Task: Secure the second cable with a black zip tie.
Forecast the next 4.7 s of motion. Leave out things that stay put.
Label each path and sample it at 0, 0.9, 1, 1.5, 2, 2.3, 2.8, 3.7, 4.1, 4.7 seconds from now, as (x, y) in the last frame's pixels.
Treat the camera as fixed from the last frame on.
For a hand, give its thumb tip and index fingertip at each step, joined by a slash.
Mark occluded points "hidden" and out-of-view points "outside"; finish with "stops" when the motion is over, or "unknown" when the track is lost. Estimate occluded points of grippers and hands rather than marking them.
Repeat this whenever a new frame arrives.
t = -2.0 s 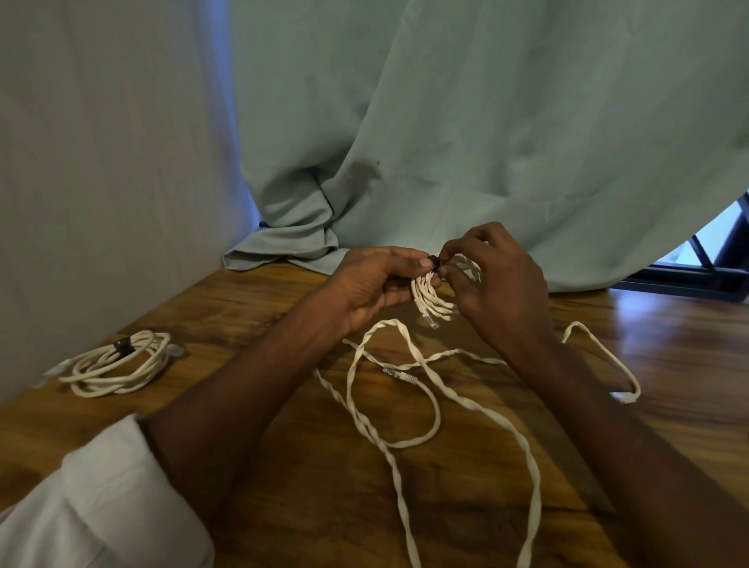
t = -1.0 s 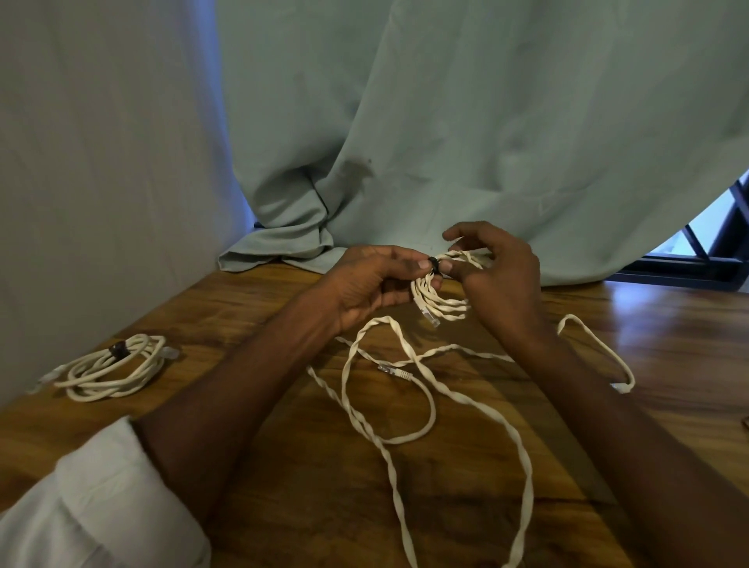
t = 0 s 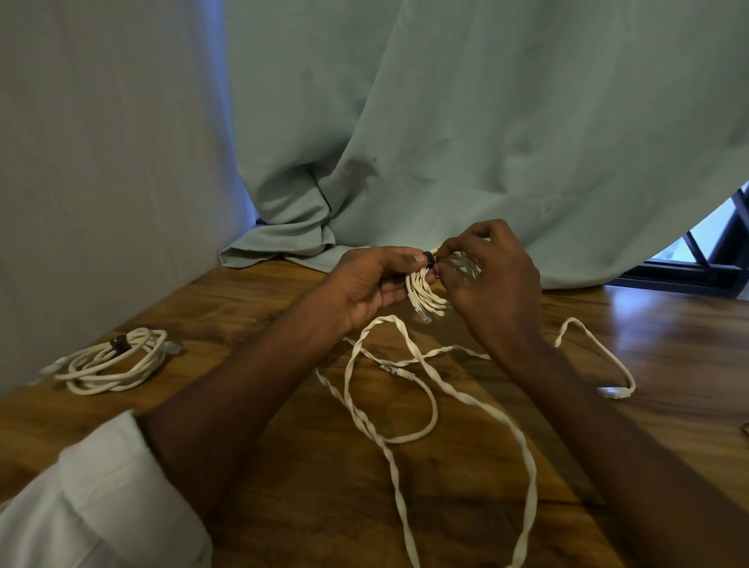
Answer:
coiled white twisted cable: (435, 286) (430, 289) (430, 289) (437, 290) (457, 296) (436, 283) (432, 282) (427, 292) (430, 294) (431, 285)

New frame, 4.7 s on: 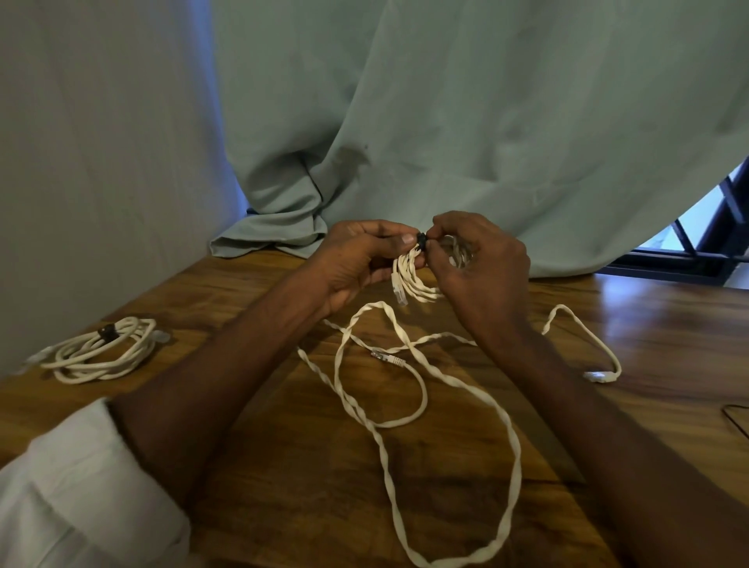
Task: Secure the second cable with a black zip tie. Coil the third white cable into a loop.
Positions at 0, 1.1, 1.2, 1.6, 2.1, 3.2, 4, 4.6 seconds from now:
coiled white twisted cable: (421, 273) (429, 276) (430, 274) (434, 278) (415, 268) (420, 258) (220, 300) (184, 392)
black cable tie: (421, 241) (424, 243) (424, 239) (428, 244) (419, 240) (424, 229) (218, 265) (181, 365)
long white twisted cable: (415, 360) (415, 360) (415, 360) (415, 360) (415, 360) (415, 360) (415, 360) (431, 355)
left hand: (407, 247)/(413, 243) (417, 252)/(420, 243) (418, 249)/(420, 240) (421, 252)/(424, 242) (411, 251)/(413, 230) (396, 234)/(403, 233) (182, 303)/(158, 296) (135, 358)/(135, 350)
right hand: (432, 240)/(431, 233) (439, 244)/(431, 237) (437, 243)/(434, 227) (436, 256)/(437, 243) (433, 250)/(423, 243) (446, 246)/(443, 238) (388, 205)/(378, 218) (276, 371)/(277, 354)

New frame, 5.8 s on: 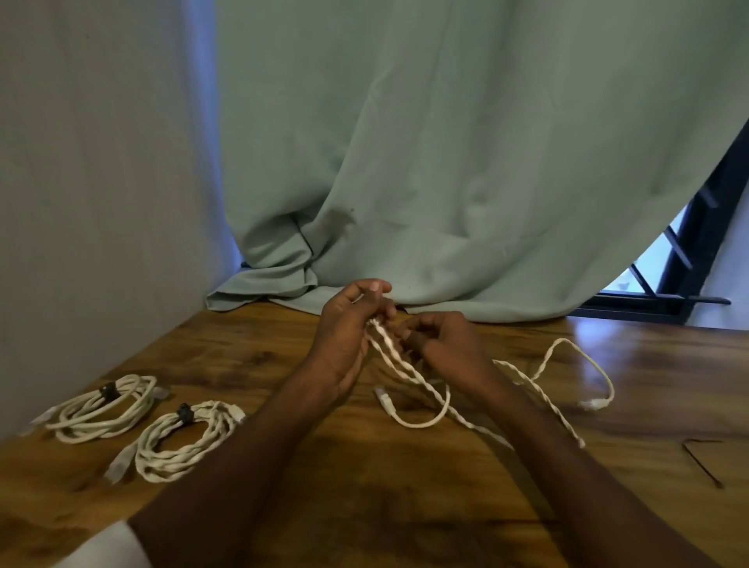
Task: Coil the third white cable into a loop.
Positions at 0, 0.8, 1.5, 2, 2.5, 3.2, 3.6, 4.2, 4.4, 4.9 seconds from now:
long white twisted cable: (439, 390) (435, 378) (453, 382) (492, 367) (461, 373) (446, 394) (455, 375) (423, 382) (400, 380) (363, 363)
left hand: (375, 287)/(388, 297) (400, 372)/(385, 363) (447, 395)/(438, 391) (359, 285)/(324, 268) (331, 277)/(346, 288) (366, 289)/(385, 319) (398, 309)/(404, 326) (367, 298)/(370, 304) (352, 301)/(351, 299) (331, 274)/(358, 277)
right hand: (408, 331)/(395, 335) (441, 320)/(426, 305) (424, 301)/(419, 314) (464, 298)/(439, 284) (418, 337)/(406, 328) (368, 342)/(379, 367) (417, 294)/(417, 316) (396, 314)/(390, 332) (379, 341)/(385, 350) (351, 379)/(361, 383)

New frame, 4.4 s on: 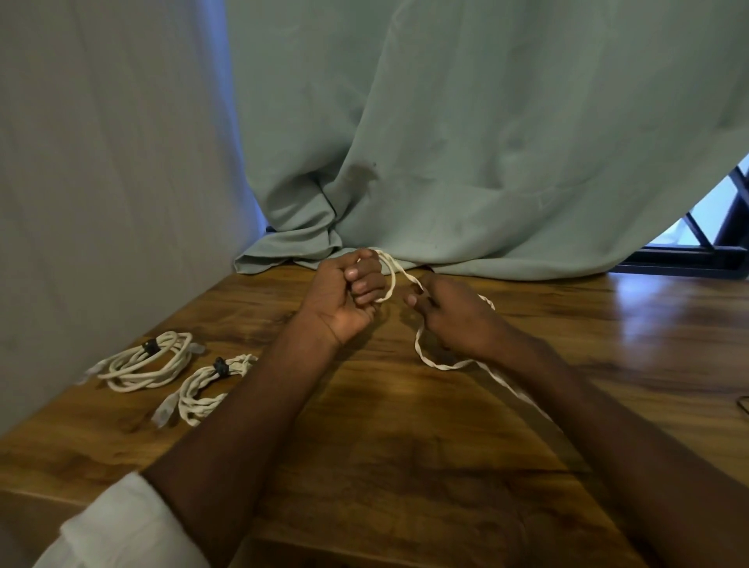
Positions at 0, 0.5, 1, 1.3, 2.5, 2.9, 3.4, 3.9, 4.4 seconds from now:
long white twisted cable: (427, 337) (389, 321) (420, 331) (415, 327) (422, 346) (482, 387) (472, 355) (472, 359) (478, 330)
left hand: (376, 257)/(376, 254) (354, 230)/(382, 232) (422, 258)/(435, 301) (403, 242)/(407, 265) (330, 220)/(341, 224) (394, 225)/(403, 256) (420, 253)/(415, 289) (437, 262)/(432, 295) (430, 265)/(409, 295)
right hand: (406, 298)/(411, 307) (377, 335)/(387, 340) (428, 272)/(436, 272) (425, 247)/(409, 281) (452, 270)/(444, 264) (394, 324)/(391, 322) (428, 266)/(421, 276) (418, 297)/(422, 323) (457, 265)/(453, 279)

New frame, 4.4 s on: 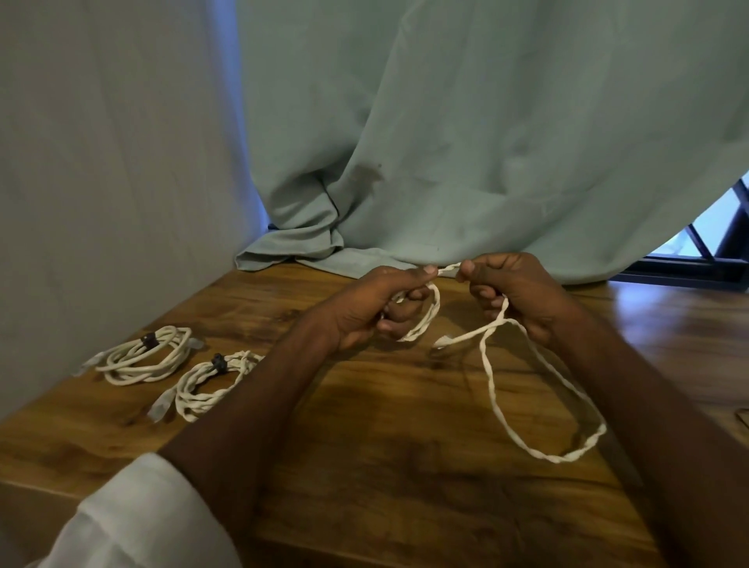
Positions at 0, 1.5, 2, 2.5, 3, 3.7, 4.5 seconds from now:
long white twisted cable: (480, 334) (408, 309) (424, 305) (427, 310) (405, 283) (407, 324) (409, 290)
left hand: (434, 268)/(412, 296) (417, 268)/(422, 304) (418, 250)/(408, 280) (421, 248)/(422, 297) (380, 230)/(380, 256) (401, 234)/(410, 269) (400, 261)/(381, 289)
right hand: (461, 268)/(457, 282) (411, 276)/(426, 267) (435, 258)/(431, 271) (441, 254)/(436, 262) (429, 275)/(419, 281) (380, 328)/(382, 338) (443, 263)/(433, 274)

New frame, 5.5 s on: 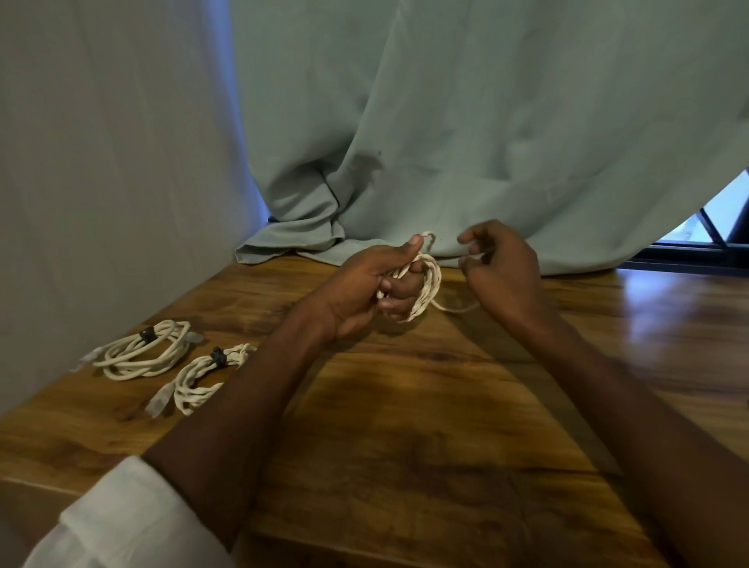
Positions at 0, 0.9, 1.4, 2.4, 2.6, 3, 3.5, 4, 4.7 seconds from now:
long white twisted cable: (419, 282) (409, 267) (414, 265) (411, 261) (418, 262) (420, 270) (422, 267) (426, 270) (386, 251)
left hand: (422, 243)/(420, 275) (400, 225)/(406, 253) (405, 216)/(420, 253) (403, 220)/(405, 247) (410, 224)/(405, 249) (412, 220)/(393, 258) (418, 224)/(411, 258) (419, 222)/(406, 261) (358, 209)/(374, 229)
right hand: (468, 261)/(466, 237) (445, 233)/(422, 262) (426, 259)/(414, 241) (429, 256)/(423, 243) (441, 246)/(431, 244) (443, 242)/(430, 245) (440, 246)/(432, 252) (452, 236)/(445, 241) (414, 293)/(416, 314)

